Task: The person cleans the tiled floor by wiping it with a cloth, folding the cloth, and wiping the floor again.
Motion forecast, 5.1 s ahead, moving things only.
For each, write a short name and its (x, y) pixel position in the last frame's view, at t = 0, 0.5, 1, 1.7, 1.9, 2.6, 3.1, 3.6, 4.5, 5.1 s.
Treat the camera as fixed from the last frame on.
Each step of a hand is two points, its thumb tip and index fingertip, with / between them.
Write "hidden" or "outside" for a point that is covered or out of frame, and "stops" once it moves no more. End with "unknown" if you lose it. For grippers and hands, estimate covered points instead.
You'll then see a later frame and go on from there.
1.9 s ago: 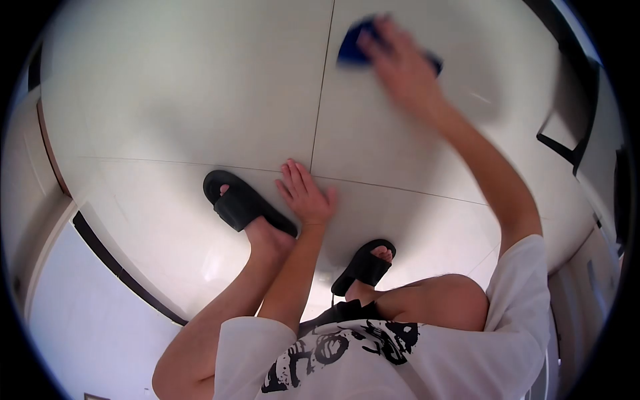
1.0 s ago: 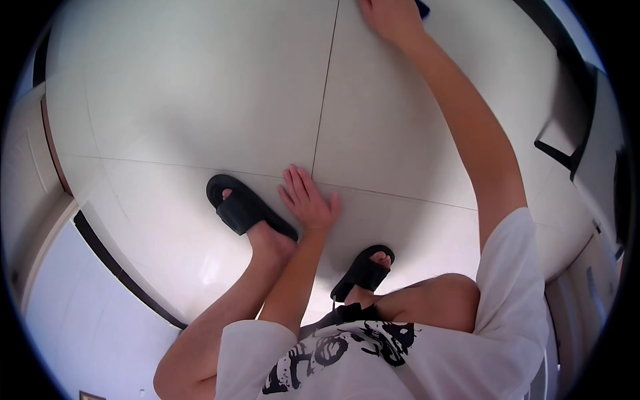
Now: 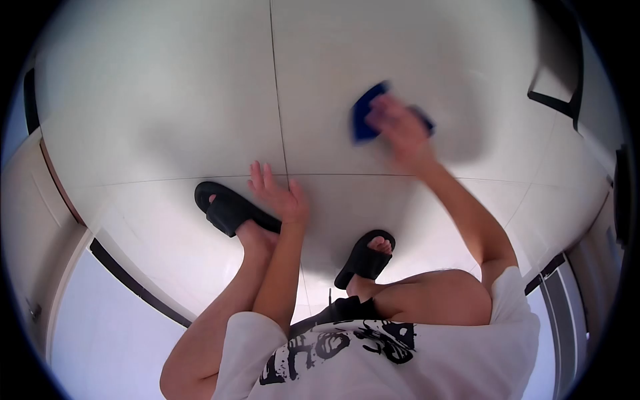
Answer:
blue cleaning cloth: (386, 114) (367, 150) (539, 140) (532, 129) (528, 122) (533, 61) (486, 41) outside outside (535, 44)
left hand: (293, 178)/(264, 164) (301, 167)/(266, 151) stops
right hand: (387, 134)/(371, 115) (359, 171)/(350, 153) (535, 139)/(544, 132) (525, 129)/(536, 121) (517, 115)/(529, 109) (523, 48)/(537, 46) (476, 43)/(482, 23) (379, 5)/outside outside (524, 37)/(537, 38)

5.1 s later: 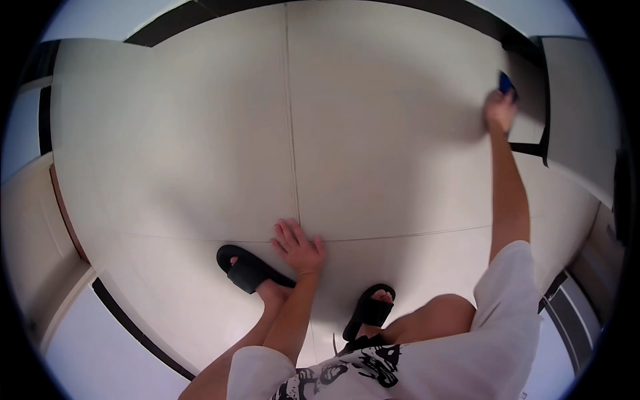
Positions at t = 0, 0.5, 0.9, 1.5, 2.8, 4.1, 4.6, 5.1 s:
blue cleaning cloth: (507, 95) (320, 35) (327, 156) (483, 185) (363, 215) (327, 217) (448, 194) (425, 204)
left hand: (317, 235)/(289, 219) (320, 234)/(291, 219) (319, 237)/(290, 220) (317, 233)/(289, 217) (234, 265)/(243, 257) (269, 263)/(245, 257) (232, 268)/(214, 261) (235, 260)/(221, 251)
right hand: (498, 91)/(509, 88) (305, 45)/(300, 26) (330, 177)/(309, 165) (475, 190)/(485, 173) (343, 223)/(356, 203) (320, 230)/(314, 212) (441, 203)/(452, 184) (417, 209)/(423, 191)

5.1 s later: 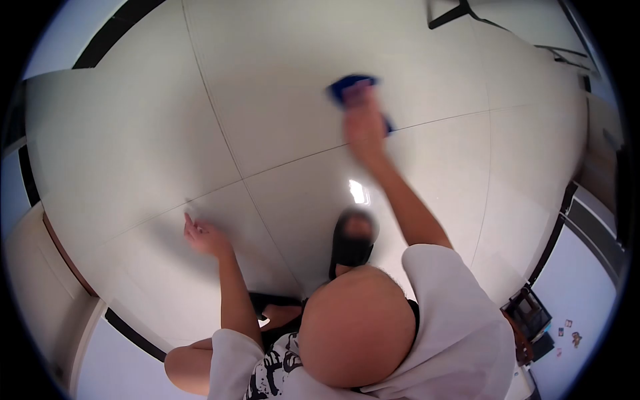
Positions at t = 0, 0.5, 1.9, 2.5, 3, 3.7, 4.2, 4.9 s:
blue cleaning cloth: (359, 98) (406, 76) (238, 165) (451, 93) (251, 128) (307, 37) outside (153, 81)
left hand: (196, 220)/(184, 215) (271, 218)/(242, 207) (237, 245)/(212, 253) stops
right hand: (352, 105)/(352, 88) (397, 87)/(400, 68) (244, 174)/(232, 158) (443, 95)/(456, 83) (248, 143)/(231, 133) (293, 49)/(289, 29) outside (157, 96)/(143, 94)

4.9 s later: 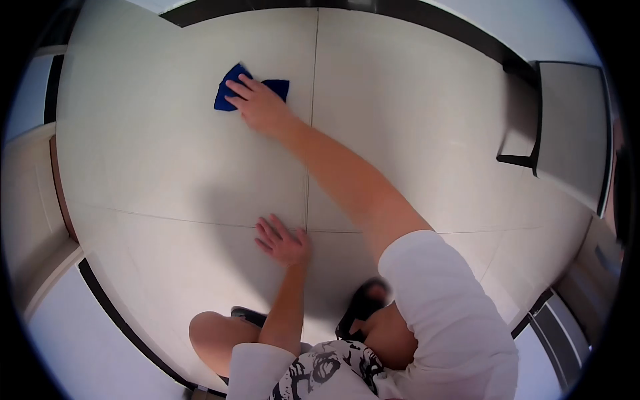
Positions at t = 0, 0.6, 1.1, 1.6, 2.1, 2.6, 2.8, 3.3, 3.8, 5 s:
blue cleaning cloth: (246, 89) (463, 67) (286, 92) (317, 85) (310, 76) (320, 103) (321, 99) (371, 148) (378, 222) (373, 224)
right hand: (245, 109)/(228, 97) (451, 68)/(457, 53) (284, 112)/(271, 101) (319, 99)/(301, 83) (304, 91)/(294, 75) (314, 113)/(305, 100) (313, 104)/(299, 86) (367, 153)/(357, 134) (369, 219)/(380, 204) (363, 217)/(379, 206)

